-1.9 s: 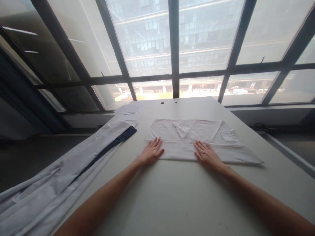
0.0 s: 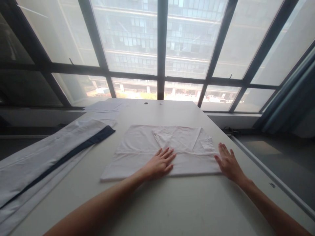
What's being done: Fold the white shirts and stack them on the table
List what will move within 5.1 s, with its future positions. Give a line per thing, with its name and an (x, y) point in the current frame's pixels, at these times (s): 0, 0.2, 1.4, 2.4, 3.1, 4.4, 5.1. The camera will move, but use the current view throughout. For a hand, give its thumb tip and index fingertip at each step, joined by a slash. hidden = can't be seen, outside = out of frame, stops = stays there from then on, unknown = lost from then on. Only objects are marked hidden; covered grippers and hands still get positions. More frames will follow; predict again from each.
right hand: (215, 156)/(217, 144) (197, 157)/(195, 145) (179, 164)/(176, 153) (178, 164)/(175, 153) (179, 164)/(175, 153) (197, 129)/(195, 127) (206, 133)/(205, 133)

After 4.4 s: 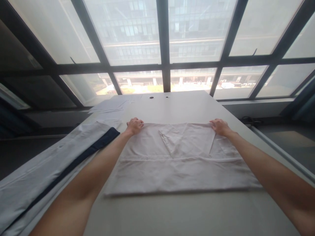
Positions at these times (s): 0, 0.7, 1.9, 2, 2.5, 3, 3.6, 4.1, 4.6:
white shirt: (180, 156) (185, 168) (184, 173) (181, 176) stops
left hand: (143, 124)/(143, 123) (131, 135)/(131, 135) (181, 147)/(181, 138) (181, 147)/(181, 138) unknown
right hand: (212, 126)/(209, 123) (225, 132)/(224, 132) (181, 141)/(183, 133) (182, 140)/(184, 132) (221, 134)/(225, 130) (196, 138)/(198, 132) stops

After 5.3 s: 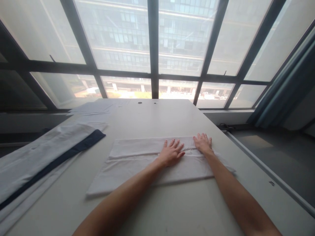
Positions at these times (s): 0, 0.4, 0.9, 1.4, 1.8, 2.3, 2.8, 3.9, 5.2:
white shirt: (158, 161) (158, 161) (158, 161) (158, 161) (158, 161) (158, 161) (158, 161) (160, 163) (149, 162)

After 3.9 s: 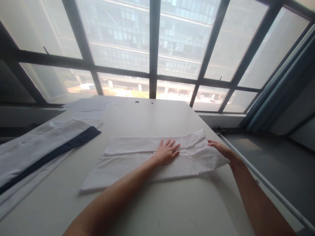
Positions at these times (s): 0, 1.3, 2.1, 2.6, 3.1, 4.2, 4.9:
white shirt: (157, 159) (145, 159) stops
left hand: (180, 153)/(180, 145) (167, 140)/(168, 137) (175, 147)/(173, 140) (175, 147)/(173, 140) (173, 146)/(172, 138) (171, 145)/(169, 138) (171, 145)/(169, 138)
right hand: (207, 144)/(203, 143) (177, 158)/(178, 147) (179, 143)/(178, 136) (179, 143)/(179, 137) (175, 152)/(175, 144) (172, 157)/(172, 147) (177, 148)/(176, 141)

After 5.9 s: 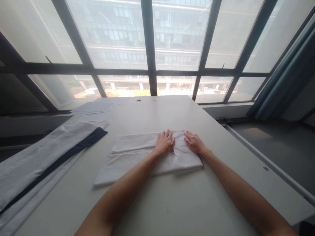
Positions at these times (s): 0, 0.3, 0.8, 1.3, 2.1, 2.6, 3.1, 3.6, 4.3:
right hand: (185, 139)/(183, 133) (185, 139)/(184, 133) (185, 139)/(184, 133) (179, 144)/(178, 137) (181, 135)/(182, 130) (179, 143)/(179, 136) (173, 151)/(173, 140) stops

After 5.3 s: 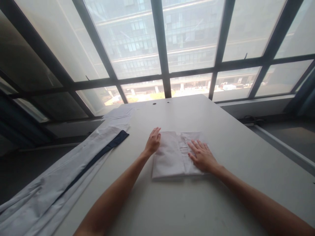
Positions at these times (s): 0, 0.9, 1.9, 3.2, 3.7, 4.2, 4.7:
left hand: (161, 134)/(162, 129) (160, 131)/(164, 134) (159, 130)/(163, 129) (181, 153)/(179, 141) (175, 143)/(173, 136) (178, 144)/(177, 135) (182, 148)/(178, 138)
right hand: (190, 154)/(188, 143) (193, 154)/(189, 144) (172, 132)/(172, 133) (192, 152)/(189, 143) (192, 153)/(189, 144) (192, 153)/(189, 144) (192, 153)/(187, 145)

